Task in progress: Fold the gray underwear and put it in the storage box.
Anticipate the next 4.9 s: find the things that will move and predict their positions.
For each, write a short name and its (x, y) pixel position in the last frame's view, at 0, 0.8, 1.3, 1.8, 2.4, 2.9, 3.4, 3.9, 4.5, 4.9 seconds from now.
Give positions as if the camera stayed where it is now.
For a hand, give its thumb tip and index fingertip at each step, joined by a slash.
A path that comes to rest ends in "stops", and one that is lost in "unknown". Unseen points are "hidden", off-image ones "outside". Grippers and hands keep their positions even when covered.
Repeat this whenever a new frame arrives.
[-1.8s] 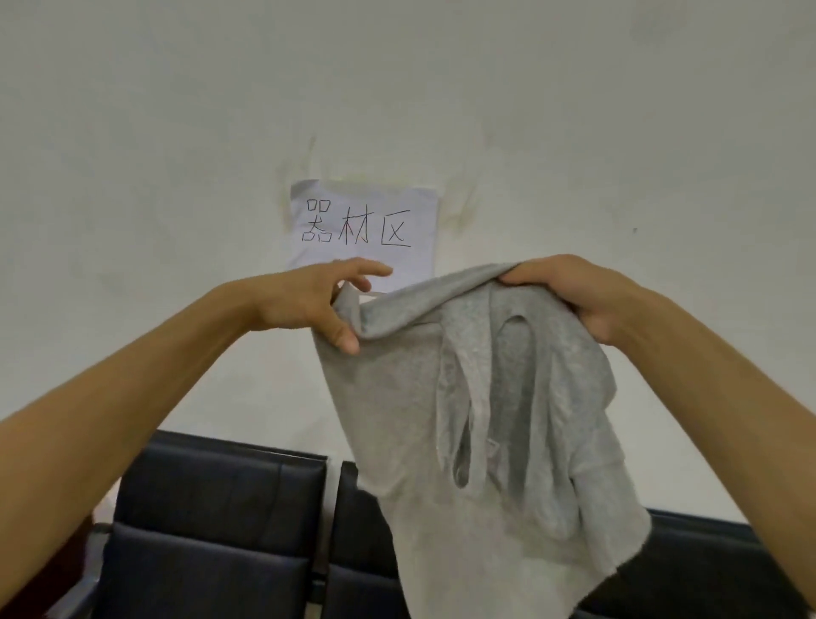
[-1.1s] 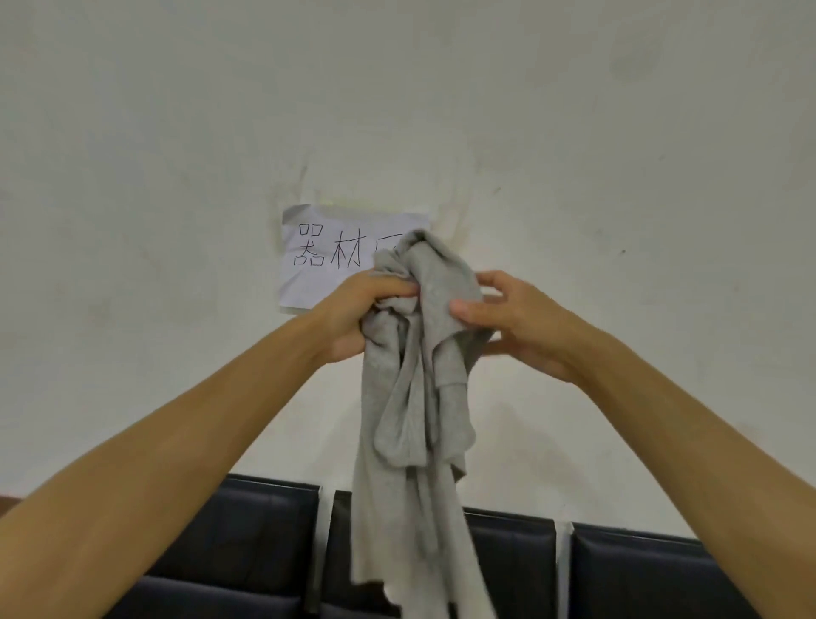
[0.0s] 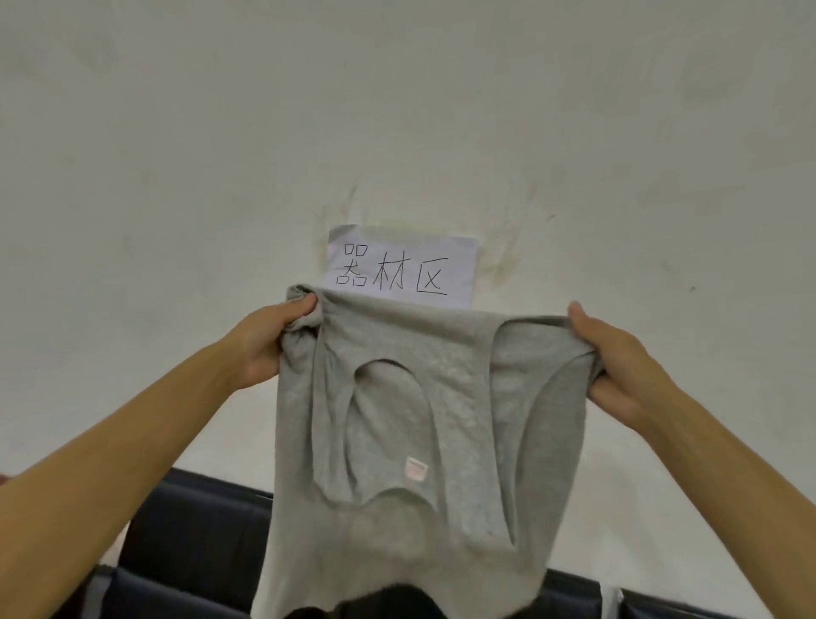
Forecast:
gray tank-top undershirt: (421, 447) (426, 463) (458, 471) (416, 467) (426, 517) (435, 609) outside hidden outside outside
left hand: (318, 298)/(332, 313) (256, 311)/(298, 298) (318, 319)/(315, 309) unknown
right hand: (561, 306)/(543, 324) (641, 350)/(620, 354) (676, 364)/(679, 363) (652, 378)/(646, 358) (689, 395)/(709, 401) (694, 480)/(700, 474) outside unknown

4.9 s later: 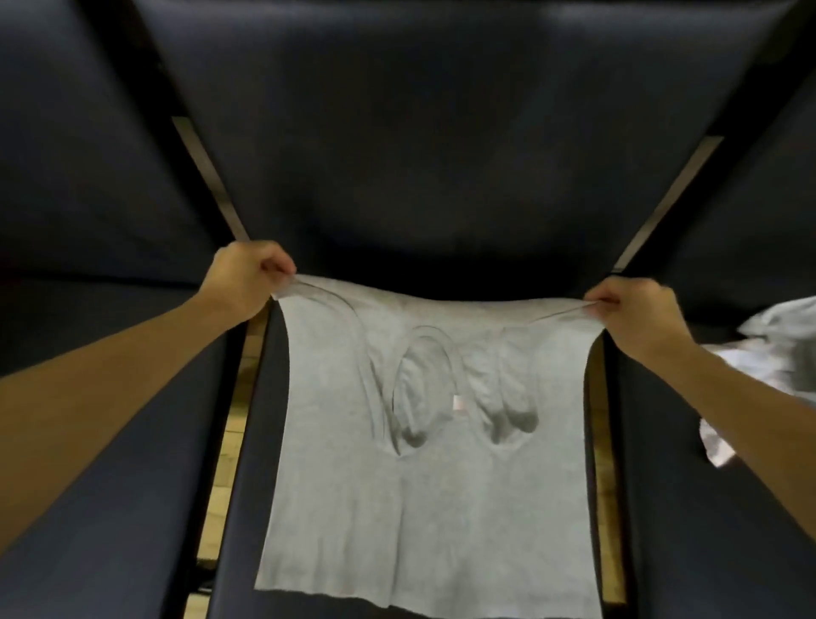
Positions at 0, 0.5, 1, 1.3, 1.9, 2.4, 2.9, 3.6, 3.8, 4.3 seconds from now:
gray tank-top undershirt: (436, 447) (438, 545) (437, 588) (441, 559) (423, 517) (395, 482) (395, 480) hidden hidden hidden
left hand: (285, 275)/(292, 273) (243, 426)/(258, 419) (240, 600)/(252, 594) (284, 596)/(296, 579) (406, 593)/(369, 530) (356, 455)/(316, 439) (354, 449)/(357, 440) unknown
right hand: (590, 301)/(583, 300) (610, 485)/(609, 486) outside outside/(560, 618) (444, 445)/(437, 411) (443, 481)/(469, 487) (449, 466)/(457, 476) unknown

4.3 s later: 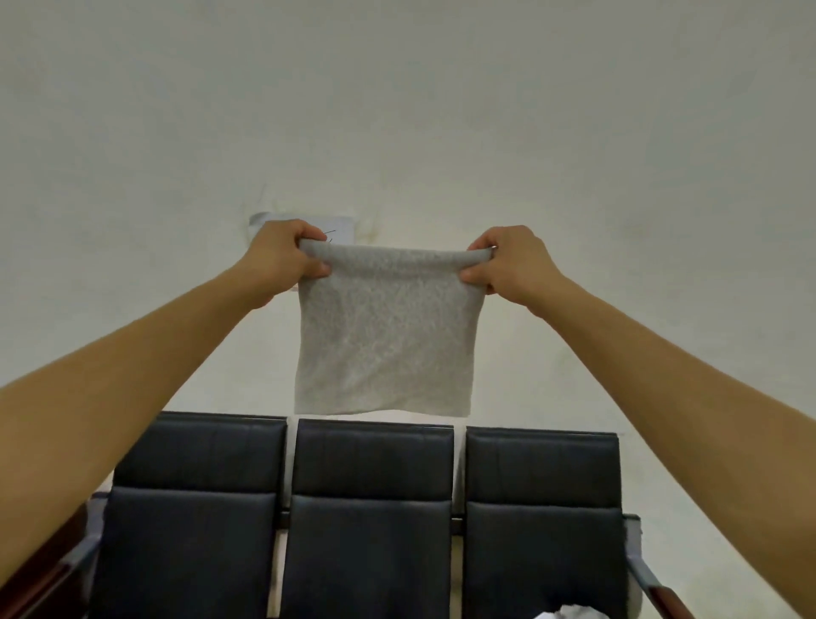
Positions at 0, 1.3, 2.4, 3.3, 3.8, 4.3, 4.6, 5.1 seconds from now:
gray tank-top undershirt: (389, 329) outside outside outside hidden hidden hidden hidden
gray tank-top undershirt: (584, 613) (584, 613) (584, 613) (584, 613) (584, 613) outside (581, 592) (490, 401)
left hand: (331, 271)/(328, 241) outside outside outside outside outside (577, 548)/(576, 542) (494, 308)/(499, 314)

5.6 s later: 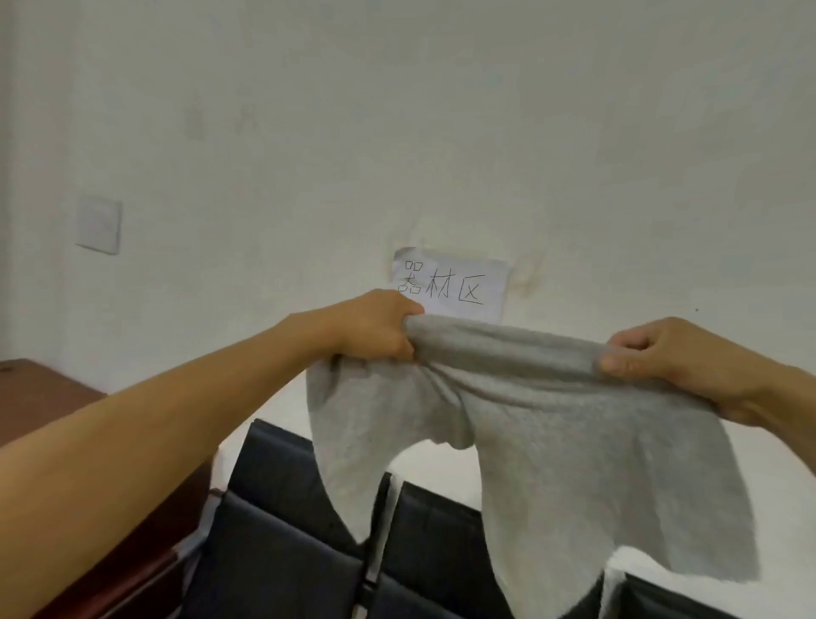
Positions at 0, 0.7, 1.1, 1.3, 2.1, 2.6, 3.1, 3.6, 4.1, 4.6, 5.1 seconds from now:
gray tank-top undershirt: (535, 428) (403, 421) (480, 421) (501, 442) (460, 410) (501, 421) (545, 374) (538, 423) (534, 435) (530, 426) (515, 428)
left hand: (418, 362)/(411, 348) (457, 290)/(459, 272) (426, 342)/(420, 325) (419, 341)/(407, 332) (487, 278)/(493, 274) (508, 277)/(524, 268) (463, 402)/(472, 368) (437, 309)/(448, 312) (432, 287)/(457, 314) (432, 302)/(448, 293) (428, 309)/(433, 311)
right hand: (604, 376)/(609, 392) (442, 321)/(453, 326) (522, 303)/(517, 302) (513, 312)/(523, 328) (483, 313)/(472, 317) (471, 291)/(468, 293) (569, 239)/(547, 248) (597, 328)/(585, 318) (643, 351)/(625, 353) (652, 373)/(646, 392) (640, 357)/(625, 373)

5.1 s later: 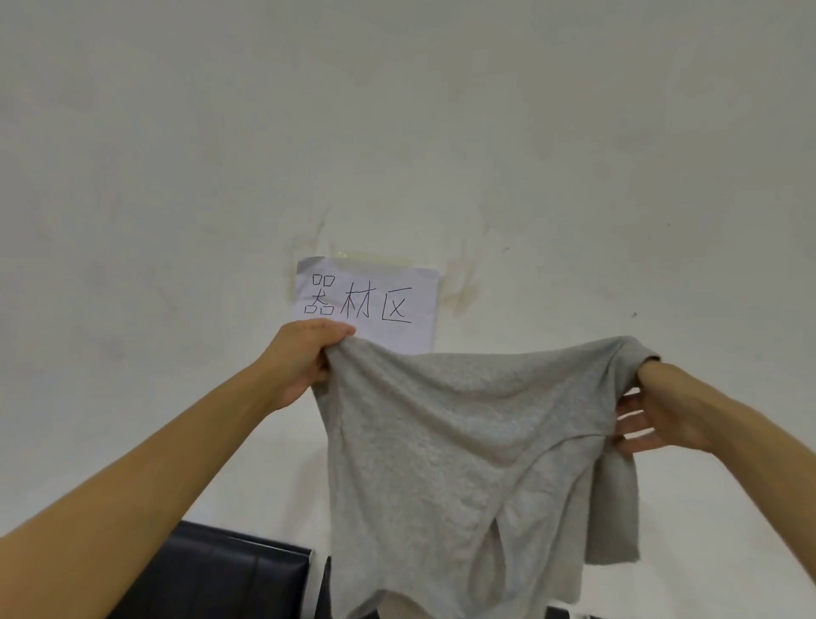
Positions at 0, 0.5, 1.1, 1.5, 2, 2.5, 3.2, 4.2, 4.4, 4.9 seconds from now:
gray tank-top undershirt: (469, 472) (483, 478) (473, 475) (465, 495) (516, 499) (496, 502) (481, 496) (448, 511) (457, 517) (426, 489)
left hand: (350, 335)/(357, 337) (344, 391)/(342, 388) (336, 380)/(326, 378) (339, 402)/(336, 389) (335, 495)/(354, 481) (362, 500)/(362, 499) (334, 359)/(325, 384) (329, 336)/(338, 340) (330, 362)/(332, 334) (317, 354)/(316, 322)
right hand: (620, 376)/(603, 397) (618, 340)/(604, 372) (618, 341)/(597, 368) (613, 361)/(590, 376) (636, 324)/(602, 349) (638, 328)/(611, 350) (633, 405)/(620, 431) (620, 411)/(610, 408) (623, 400)/(616, 389) (594, 401)/(593, 364)

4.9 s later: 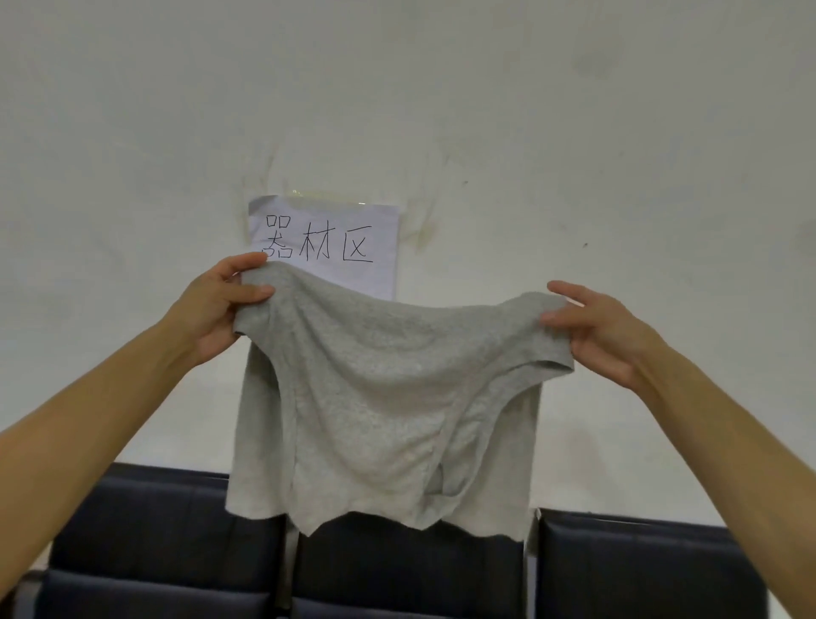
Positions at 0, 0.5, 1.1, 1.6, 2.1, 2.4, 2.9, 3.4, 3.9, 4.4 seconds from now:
gray tank-top undershirt: (389, 408) (402, 423) (394, 427) (421, 516) outside outside outside outside outside outside
left hand: (275, 290)/(270, 258) (259, 303)/(252, 294) (252, 305)/(254, 293) (258, 350)/(245, 359) outside outside outside outside outside outside
right hand: (540, 319)/(541, 288) (577, 304)/(559, 296) (568, 341)/(558, 333) (648, 395)/(660, 422) outside outside outside outside outside outside

